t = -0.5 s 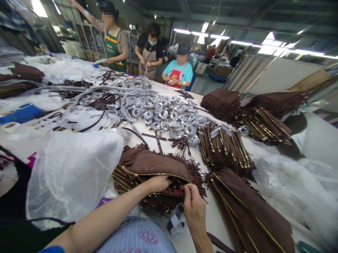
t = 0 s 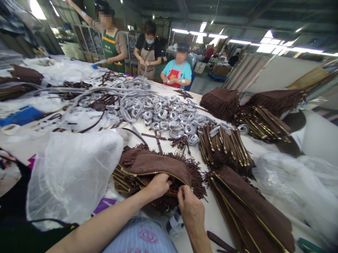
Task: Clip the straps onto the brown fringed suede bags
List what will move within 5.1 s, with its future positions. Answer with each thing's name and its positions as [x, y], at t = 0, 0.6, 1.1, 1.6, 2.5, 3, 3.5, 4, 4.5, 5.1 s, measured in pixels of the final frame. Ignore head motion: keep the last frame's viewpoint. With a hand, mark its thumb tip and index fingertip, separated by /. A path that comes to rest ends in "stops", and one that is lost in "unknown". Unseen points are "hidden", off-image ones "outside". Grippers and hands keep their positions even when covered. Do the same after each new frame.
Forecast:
brown fringed suede bag: [163, 169] [161, 170] [160, 171] [161, 172] [161, 172] [163, 176] [162, 175] [161, 176] [160, 175] [158, 177]
coiled strap in gray wrapping: [175, 221] [173, 220] [175, 221] [175, 221] [173, 219] [172, 218] [183, 225] [165, 198] [164, 186] hidden
left hand: [171, 183]/[176, 177] [171, 185]/[171, 190] [175, 196]/[175, 195] [173, 193]/[176, 197] [173, 196]/[176, 200] [174, 199]/[178, 203] [153, 174]/[151, 176] [159, 183]/[156, 186] [160, 181]/[159, 186] [129, 177]/[130, 184]
right hand: [179, 190]/[178, 194] [182, 191]/[180, 192] [181, 197]/[181, 194] [180, 194]/[179, 194] [185, 202]/[181, 199] [178, 221]/[176, 210] [180, 217]/[174, 205] [175, 188]/[171, 181] [163, 188]/[162, 179] [158, 188]/[156, 175]

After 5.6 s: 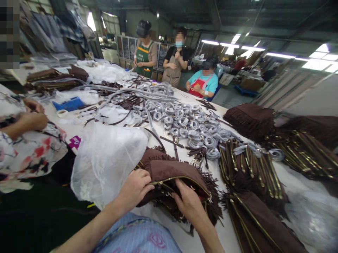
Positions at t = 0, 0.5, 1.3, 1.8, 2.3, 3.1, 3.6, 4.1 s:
brown fringed suede bag: [178, 181] [182, 180] [179, 173] [321, 249] [265, 225] stops
short brown strap with gold clasps: [151, 195] [151, 195] [151, 195] [151, 195] [158, 193] [205, 231] [219, 225] hidden
brown fringed suede bag: hidden hidden hidden [171, 174] [171, 174] [171, 175] [176, 181] [177, 178]
left hand: [153, 186]/[150, 188] [167, 188]/[160, 199] [159, 186]/[163, 185] [155, 177]/[158, 179] [155, 193]/[152, 196] [172, 202]/[168, 198] [143, 174]/[145, 171] [136, 198]/[139, 201]
right hand: [176, 191]/[171, 178] [166, 191]/[162, 192] [207, 191]/[200, 179] outside/[335, 245] unknown

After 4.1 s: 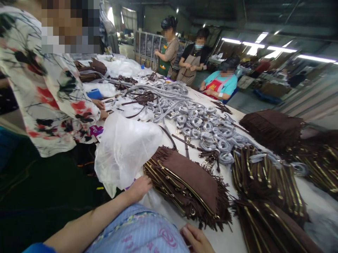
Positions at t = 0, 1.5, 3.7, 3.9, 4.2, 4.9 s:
coiled strap in gray wrapping: hidden hidden [210, 143] [210, 143] [212, 140] [227, 186]
left hand: [148, 188]/[151, 191] [151, 193]/[150, 195] [198, 145]/[204, 144] [201, 140]/[208, 140] [209, 138]/[210, 140] [227, 188]/[239, 190]

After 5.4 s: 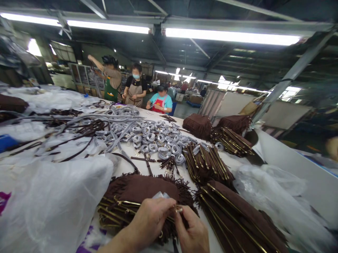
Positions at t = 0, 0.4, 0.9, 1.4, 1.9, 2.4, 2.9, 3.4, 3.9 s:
brown fringed suede bag: [148, 193] [148, 193] [152, 194] [155, 194] [158, 192] [153, 189] [158, 190] [155, 186] [155, 187]
coiled strap in gray wrapping: [164, 202] [162, 233] [171, 246] [167, 250] outside outside outside [172, 251] outside
left hand: [169, 210]/[177, 209] [160, 248]/[160, 251] [161, 212]/[164, 204] [146, 198]/[143, 200] [148, 176]/[146, 181] [158, 224]/[159, 225] [166, 208]/[171, 211] [168, 206]/[175, 210] [169, 204]/[176, 206]

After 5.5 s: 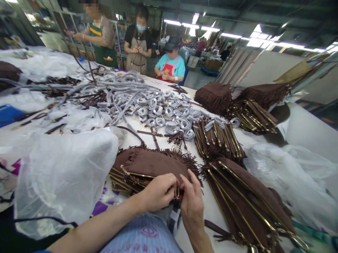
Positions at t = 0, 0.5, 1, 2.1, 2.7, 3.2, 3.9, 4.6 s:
brown fringed suede bag: [157, 167] [157, 168] [159, 168] [158, 168] [159, 168] [159, 169] [160, 170] [161, 173]
coiled strap in gray wrapping: [175, 218] [172, 215] [171, 214] [171, 212] [170, 213] [170, 213] [172, 212] [189, 231]
left hand: [172, 188]/[176, 192] [174, 195]/[175, 196] [174, 192]/[173, 195] [174, 192]/[172, 191] [174, 193]/[172, 191] [175, 194]/[172, 193] [172, 196]/[175, 198] [149, 167]/[150, 171]
right hand: [188, 189]/[181, 176] [194, 182]/[185, 179] [181, 189]/[177, 187] [177, 194]/[173, 195] [176, 194]/[172, 196] [175, 195]/[172, 201] [176, 213]/[179, 203] [196, 222]/[193, 206]

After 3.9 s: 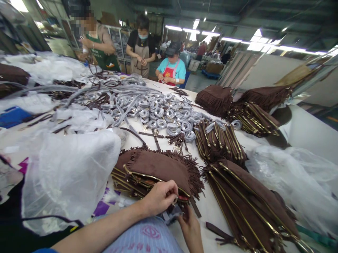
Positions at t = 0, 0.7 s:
coiled strap in gray wrapping: [172, 213] [190, 232]
left hand: [172, 197]/[175, 198] [150, 168]/[151, 172]
right hand: [177, 215]/[180, 205] [196, 223]/[193, 208]

